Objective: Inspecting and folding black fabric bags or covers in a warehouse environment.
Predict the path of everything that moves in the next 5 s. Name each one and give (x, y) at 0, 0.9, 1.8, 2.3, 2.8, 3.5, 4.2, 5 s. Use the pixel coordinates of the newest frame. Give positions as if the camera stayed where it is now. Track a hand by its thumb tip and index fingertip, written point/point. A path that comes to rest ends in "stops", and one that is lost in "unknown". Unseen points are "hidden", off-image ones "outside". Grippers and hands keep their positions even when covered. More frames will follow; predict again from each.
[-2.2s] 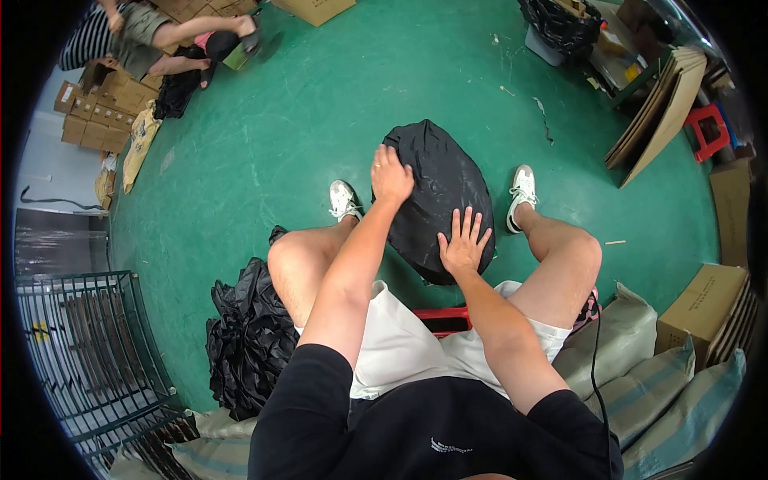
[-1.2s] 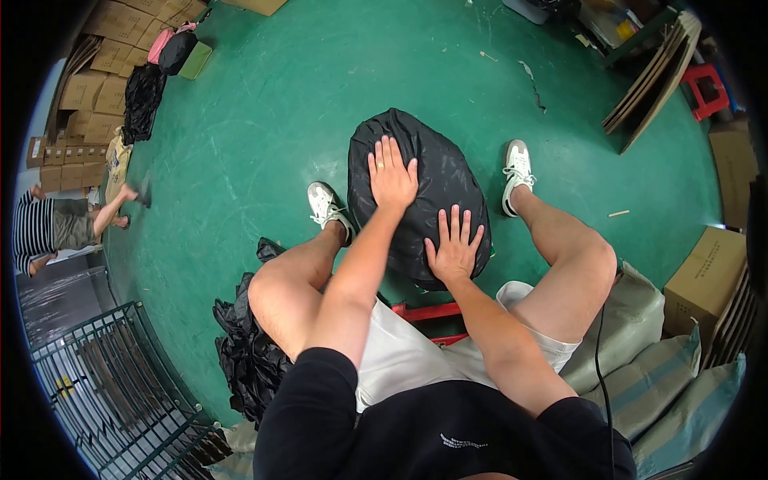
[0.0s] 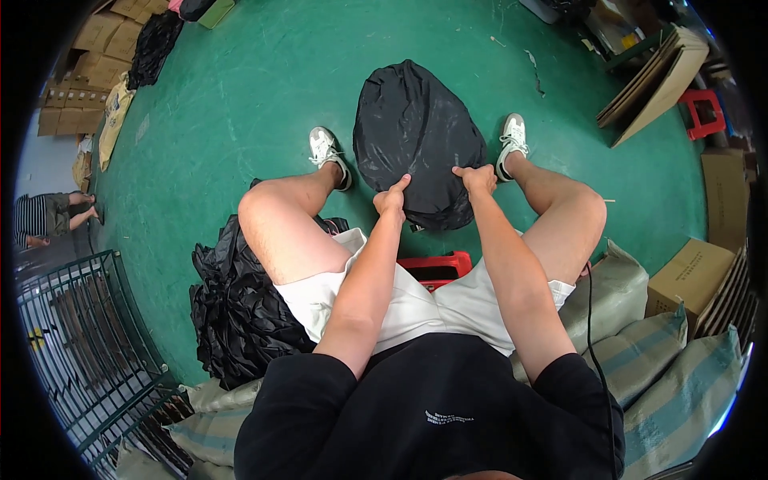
stack of flattened black fabric covers: (418, 144) (425, 132) (442, 121) (450, 117) (426, 137) (423, 137) (407, 103) (473, 14)
left hand: (408, 176)/(399, 188) (412, 167)/(413, 174) (428, 173)/(411, 188) (436, 173)/(417, 185) (423, 177)/(415, 178) (420, 179)/(418, 183) (427, 170)/(421, 166) (453, 212)/(433, 172)
right hand: (456, 172)/(486, 169) (458, 176)/(475, 181) (470, 178)/(466, 186) (473, 185)/(456, 198) (464, 184)/(464, 185) (455, 178)/(449, 181) (419, 86)/(423, 77) outside

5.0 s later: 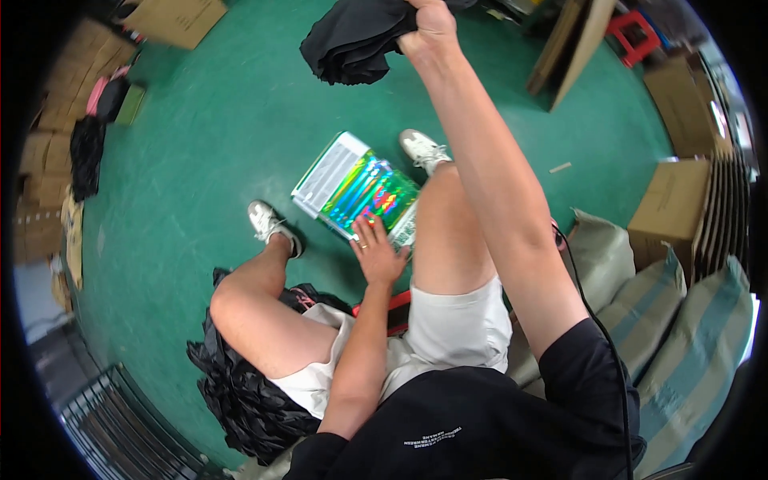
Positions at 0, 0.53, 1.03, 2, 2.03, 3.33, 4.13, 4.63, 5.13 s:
stack of flattened black fabric covers: (360, 36) (541, 113) (534, 105) (517, 168) (519, 167) (526, 170) stops
pink pouch with black cables: hidden (515, 261) (515, 261) (515, 261) (515, 261) (532, 254) (526, 262) (548, 263) (548, 263)
left hand: (406, 247)/(372, 216) (390, 247)/(366, 221) (383, 252)/(358, 225) (393, 233)/(372, 207) (395, 233)/(374, 207) unknown
right hand: outside (560, 77)/(560, 73) (573, 100)/(570, 92) (550, 199)/(559, 208) (552, 198)/(561, 206) (494, 274)/(519, 287) (490, 300)/(488, 298) (466, 269)/(468, 274) (317, 166)/(322, 157)

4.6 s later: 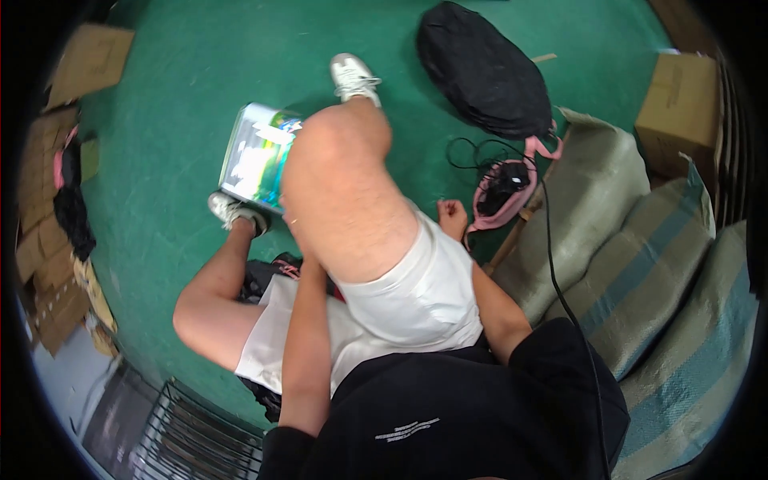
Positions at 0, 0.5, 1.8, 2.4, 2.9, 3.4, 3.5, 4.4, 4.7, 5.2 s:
single black fabric cover: hidden hidden hidden hidden (293, 343) (111, 254) (132, 199) (197, 226) (183, 224) (182, 181)
right hand: (440, 200)/(444, 206) (165, 197)/(172, 182) (275, 212)/(266, 192) (263, 229)/(250, 210) (257, 223)/(246, 203) (142, 216)/(148, 218) (146, 166)/(149, 165) (191, 203)/(161, 191) (161, 185)/(154, 170) (178, 130)/(181, 120)

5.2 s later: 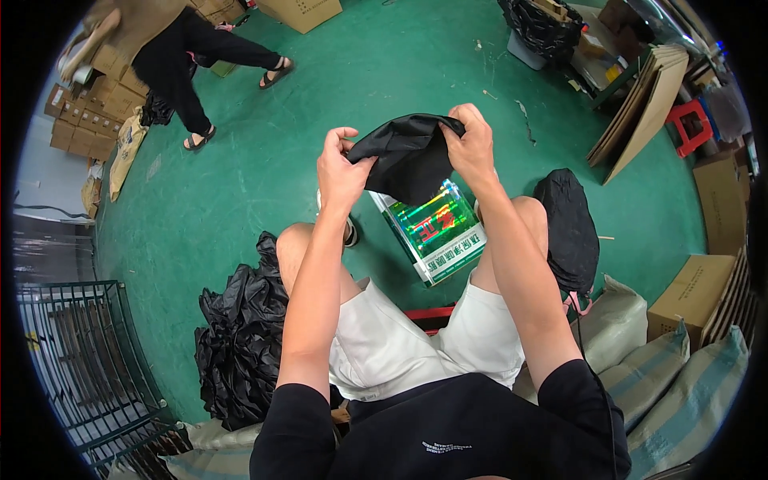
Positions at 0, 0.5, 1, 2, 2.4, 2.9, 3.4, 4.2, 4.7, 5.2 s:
shiny green rectangular tin can: (430, 226) (430, 226) (430, 226) (430, 226) (430, 226) (430, 226) (434, 212) (431, 212) (412, 210) (403, 214)
single black fabric cover: (408, 154) (403, 158) (411, 184) (445, 225) (429, 207) (419, 212) (431, 222) (414, 208) (404, 193) (395, 201)
left hand: (371, 153)/(354, 141) (359, 154)/(361, 150) (332, 149)/(352, 133) (386, 208)/(383, 203) (367, 183)/(360, 175) (352, 198)/(351, 194) (380, 219)/(391, 232) (378, 230)/(382, 238) (367, 209)/(372, 219) (357, 233)/(362, 244)
right hand: (442, 126)/(452, 124) (448, 126)/(464, 131) (472, 127)/(461, 119) (464, 175)/(463, 171) (441, 152)/(439, 149) (434, 152)/(442, 157) (453, 162)/(459, 174) (448, 184)/(444, 185) (446, 190)/(456, 190) (441, 199)/(445, 206)

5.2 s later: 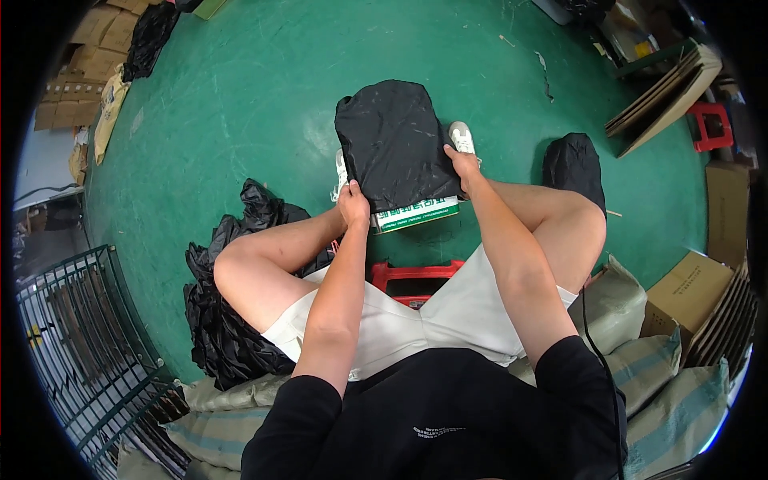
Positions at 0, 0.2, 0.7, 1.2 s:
shiny green rectangular tin can: (403, 170) (404, 151) (365, 153) (365, 153)
single black fabric cover: (395, 145) (380, 179) (321, 184) (337, 204)
left hand: (351, 180)/(356, 191) (368, 224)/(370, 229) (293, 170)/(300, 192) (251, 190)/(274, 178)
right hand: (448, 147)/(451, 155) (451, 142)/(455, 148) (393, 131)/(391, 147) (407, 183)/(392, 173)

